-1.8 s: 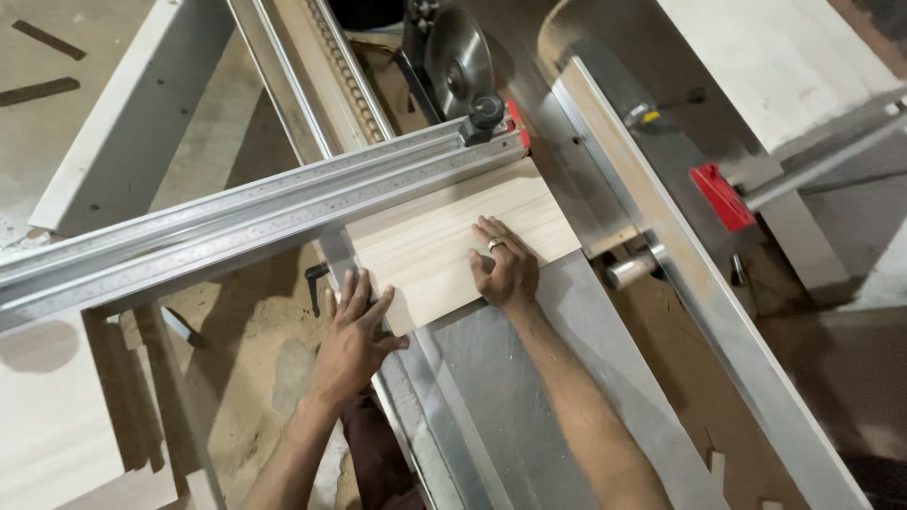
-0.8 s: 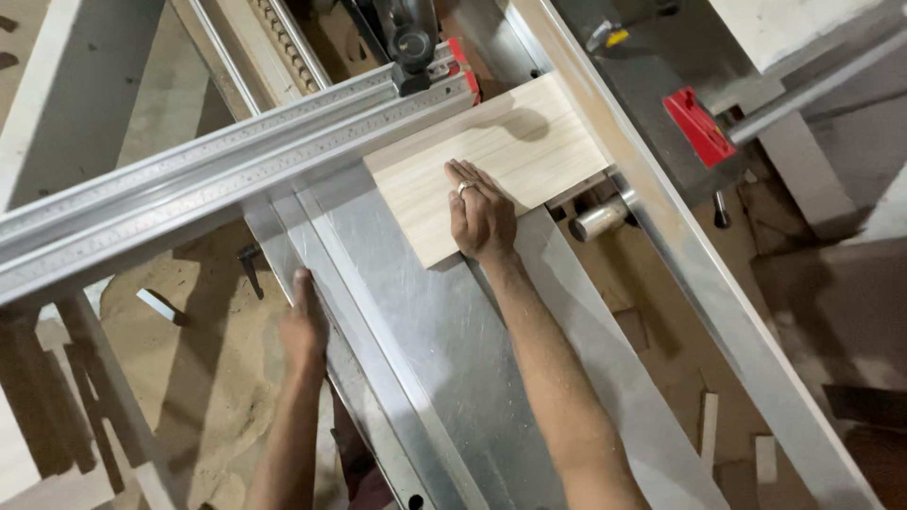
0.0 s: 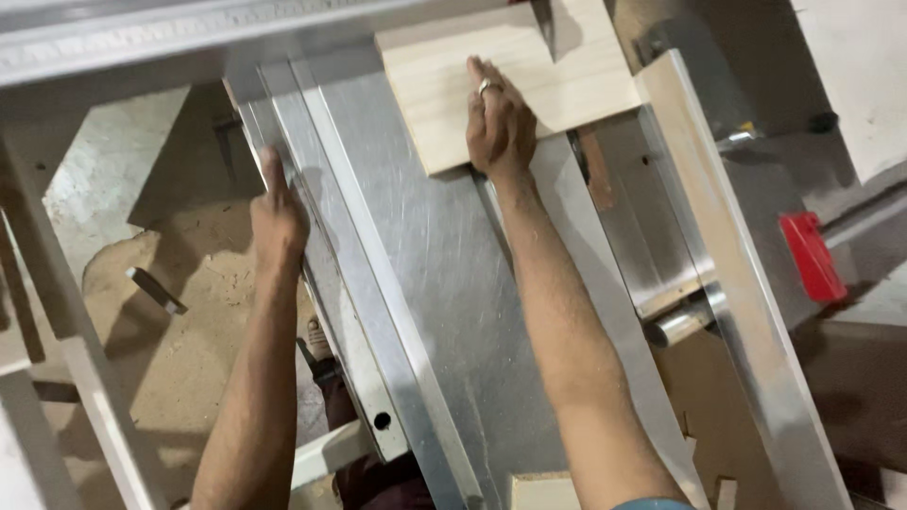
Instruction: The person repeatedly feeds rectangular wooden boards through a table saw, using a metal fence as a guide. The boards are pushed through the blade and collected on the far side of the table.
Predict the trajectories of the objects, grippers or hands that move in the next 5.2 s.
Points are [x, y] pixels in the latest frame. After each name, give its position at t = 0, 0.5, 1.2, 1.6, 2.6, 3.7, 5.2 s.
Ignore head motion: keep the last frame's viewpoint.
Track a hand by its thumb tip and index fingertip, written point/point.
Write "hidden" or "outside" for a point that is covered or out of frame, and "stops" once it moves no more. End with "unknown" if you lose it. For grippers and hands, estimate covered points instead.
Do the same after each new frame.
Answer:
light wooden board: [507, 74] [442, 4] [463, 81] [501, 180] [630, 252] [597, 148] [687, 397]
metal sliding saw table with crosscut fence: [439, 213] [396, 120] [435, 197] [492, 322] [527, 441] [492, 330] [498, 216]
left hand: [264, 156]/[295, 217] [238, 36]/[274, 103] [274, 90]/[309, 160] [319, 203]/[339, 263] [355, 352]/[369, 380] [286, 253]/[332, 291] [283, 311]/[284, 342]
right hand: [481, 91]/[475, 57] outside [466, 90]/[457, 57] [498, 196]/[495, 162] [562, 284]/[572, 257] [555, 171]/[540, 135] [673, 439]/[692, 421]

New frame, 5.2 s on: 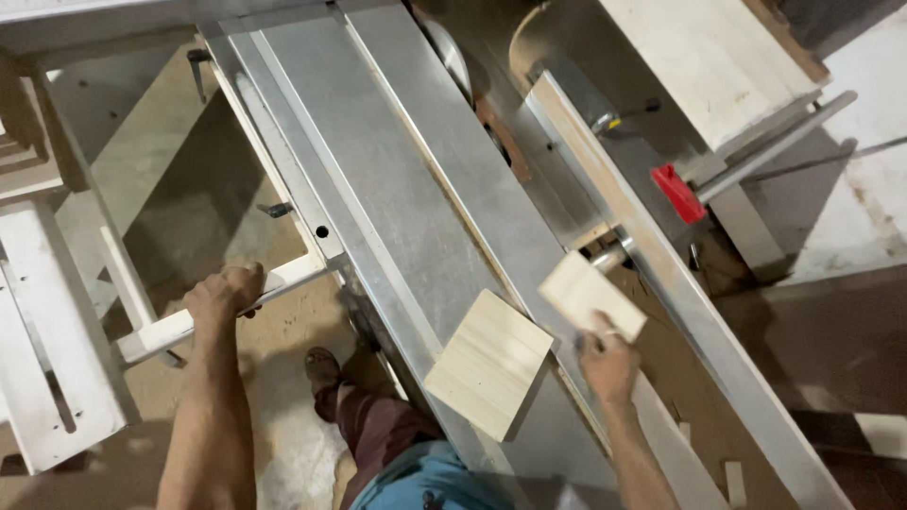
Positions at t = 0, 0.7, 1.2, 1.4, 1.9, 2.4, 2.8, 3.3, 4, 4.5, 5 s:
light wooden board: [591, 297] [546, 423] hidden hidden hidden hidden hidden hidden hidden hidden hidden
light wooden board: outside outside outside outside outside outside [424, 415] [483, 357] [490, 354] [476, 356] [462, 370]
metal sliding saw table with crosscut fence: [397, 142] [447, 269] [518, 415] [518, 415] [518, 415] [518, 415] [518, 415] [518, 415] [518, 415] [554, 407] [545, 399]
left hand: [250, 266]/[253, 299] [344, 398]/[341, 417] [312, 486]/[309, 476] outside [189, 475]/[93, 486] outside [344, 446]/[303, 419] [395, 407]/[368, 381] [426, 411]/[396, 411] [433, 378]/[403, 384] [430, 377]/[411, 395]
right hand: [587, 334]/[600, 317] [538, 403]/[537, 372] [526, 441]/[521, 411] [520, 442]/[517, 414] [339, 456]/[346, 405] [488, 313]/[489, 305] [443, 330]/[445, 307] [484, 292]/[489, 265] [480, 302]/[494, 264] [492, 295]/[497, 257] [494, 290]/[493, 253]

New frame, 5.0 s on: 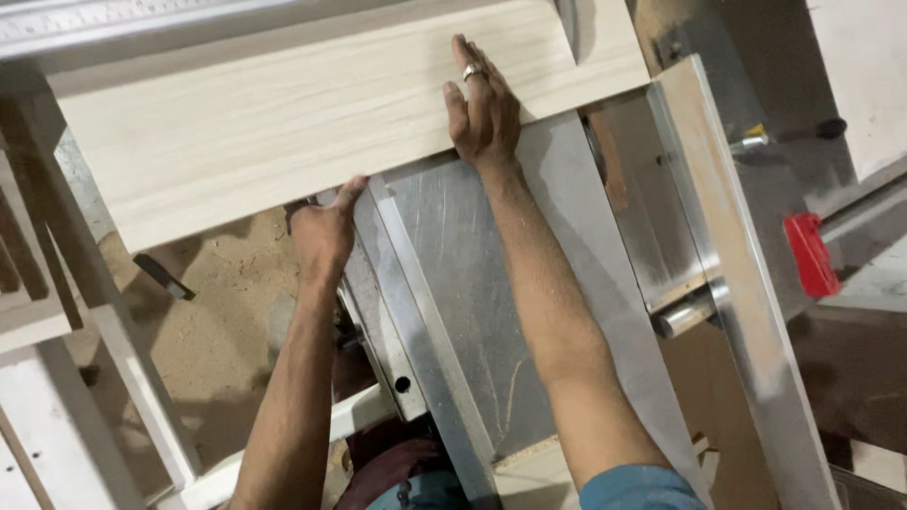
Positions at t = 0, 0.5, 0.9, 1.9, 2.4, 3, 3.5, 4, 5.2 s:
light wooden board: [354, 111] [310, 94] [313, 164] outside [602, 503] [533, 362] [440, 195] [368, 96] [492, 428]
metal sliding saw table with crosscut fence: [482, 213] [470, 189] [481, 235] [560, 447] [560, 447] [529, 378] [489, 262] [461, 188] [557, 405]
left hand: [362, 184]/[343, 209] [351, 168]/[324, 190] [359, 202]/[350, 233] [358, 497]/[243, 502] [437, 456]/[336, 465] [430, 358]/[372, 343] [382, 237]/[359, 287] [352, 156]/[316, 181] [399, 409]/[348, 373]
right hand: [454, 84]/[462, 37] [429, 67]/[436, 34] [447, 103]/[443, 83] [534, 352]/[540, 322] [554, 360]/[560, 322] [533, 264]/[528, 227] [491, 139]/[485, 93] [450, 50]/[448, 5] [530, 292]/[541, 254]

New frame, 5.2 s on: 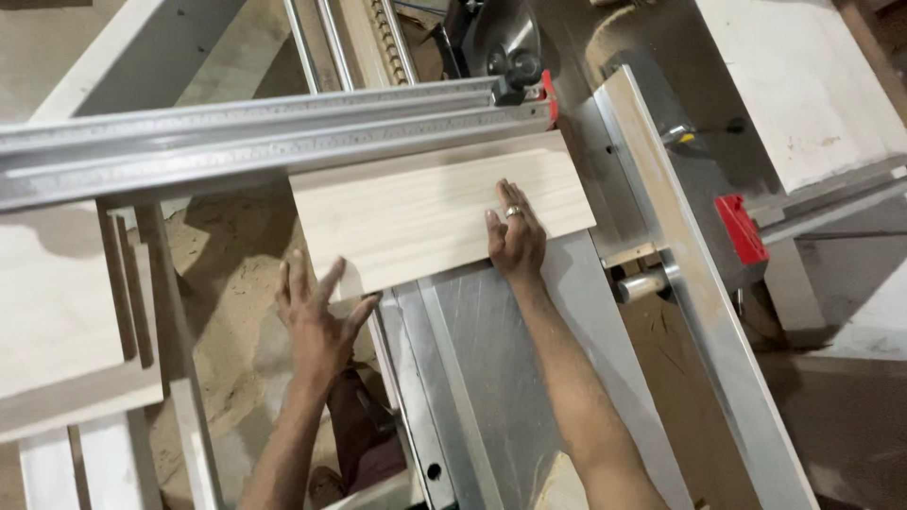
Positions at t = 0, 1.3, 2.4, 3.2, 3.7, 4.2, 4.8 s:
light wooden board: [442, 213] [510, 194] [416, 40] [444, 118] [485, 230] [561, 263] [568, 247]
metal sliding saw table with crosscut fence: [517, 319] [498, 309] [430, 132] [464, 219] [516, 343] [516, 343] [505, 363]
left hand: [376, 305]/[336, 261] [359, 218]/[357, 236] [308, 25]/[321, 72] [335, 122]/[345, 178] [425, 314]/[408, 269] [501, 345]/[487, 307] [409, 303]/[384, 330]
right hand: [493, 211]/[503, 184] [506, 209]/[505, 174] [443, 36]/outside [470, 123]/[466, 90] [509, 241]/[507, 206] [538, 289]/[545, 253] [550, 268]/[550, 231]

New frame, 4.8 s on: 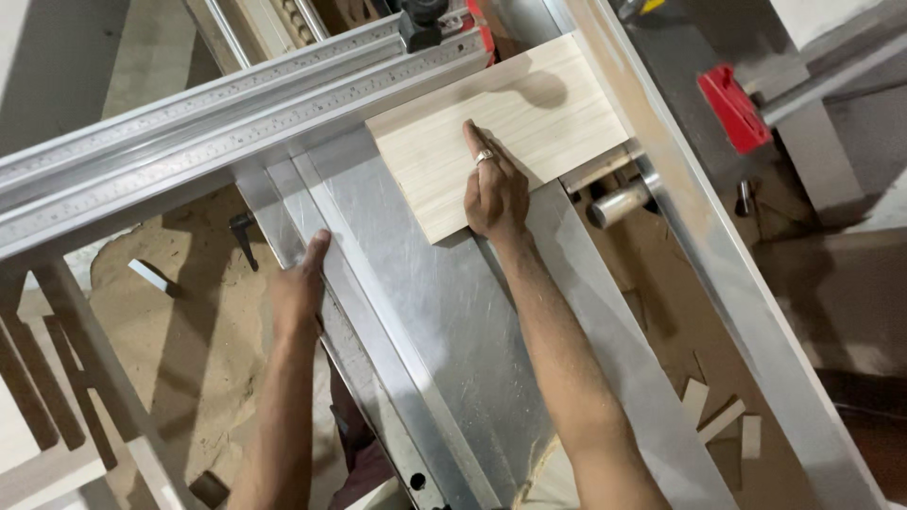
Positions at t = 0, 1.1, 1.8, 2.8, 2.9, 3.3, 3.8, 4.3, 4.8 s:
light wooden board: [499, 137] [427, 31] [425, 42] [529, 164] [557, 161] [565, 148] [538, 97] [494, 14] outside
metal sliding saw table with crosscut fence: [456, 290] [398, 158] [435, 170] [502, 330] [503, 338] [484, 325] [456, 272] [419, 189] [375, 111]
left hand: [329, 244]/[319, 278] [267, 92]/[272, 136] [295, 94]/[296, 136] [363, 259]/[350, 273] [363, 267]/[348, 270] [355, 268]/[338, 274] [324, 216]/[316, 229] [278, 132]/[276, 160] [239, 45]/[221, 99]
right hand: [482, 168]/[474, 122] [438, 27]/outside [449, 60]/[427, 11] [477, 199]/[478, 173] [501, 194]/[503, 169] [513, 187]/[511, 157] [488, 140]/[486, 107] [450, 52]/[446, 16] outside

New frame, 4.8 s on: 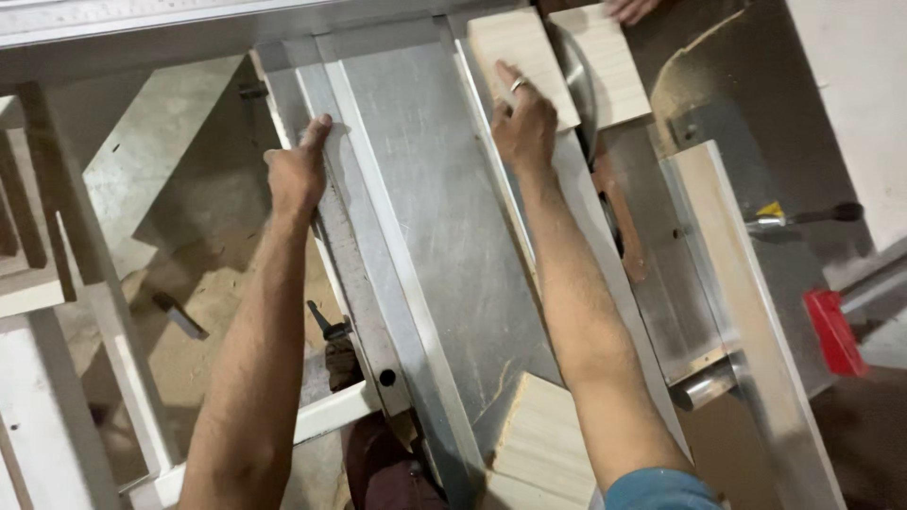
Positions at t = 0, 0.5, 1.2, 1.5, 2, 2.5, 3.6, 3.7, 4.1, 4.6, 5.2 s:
light wooden board: [522, 74] [566, 243] [704, 432] hidden hidden hidden hidden hidden hidden hidden hidden
light wooden board: [54, 488] [54, 488] [54, 488] [54, 488] outside outside [489, 356] [489, 359] [488, 357] [482, 350] [472, 359]
metal sliding saw table with crosscut fence: [451, 198] [462, 187] [519, 301] [579, 477] [579, 477] [579, 477] [579, 477] [579, 477] [585, 467] [570, 447] [573, 452]
left hand: [328, 114]/[290, 150] [331, 101]/[281, 142] [391, 232]/[343, 259] [347, 392]/[314, 365] outside outside [400, 473]/[361, 453] [433, 456]/[408, 439] [458, 424]/[411, 402] [454, 412]/[437, 454] [466, 420]/[415, 410]
right hand: [508, 98]/[500, 57] [541, 276]/[547, 250] [678, 454]/[689, 438] [609, 447]/[610, 433] outside/[184, 444] [330, 431]/[339, 387] [480, 362]/[485, 345] [512, 352]/[517, 336] [538, 356]/[548, 332] [549, 353]/[554, 325] [555, 352]/[556, 326]

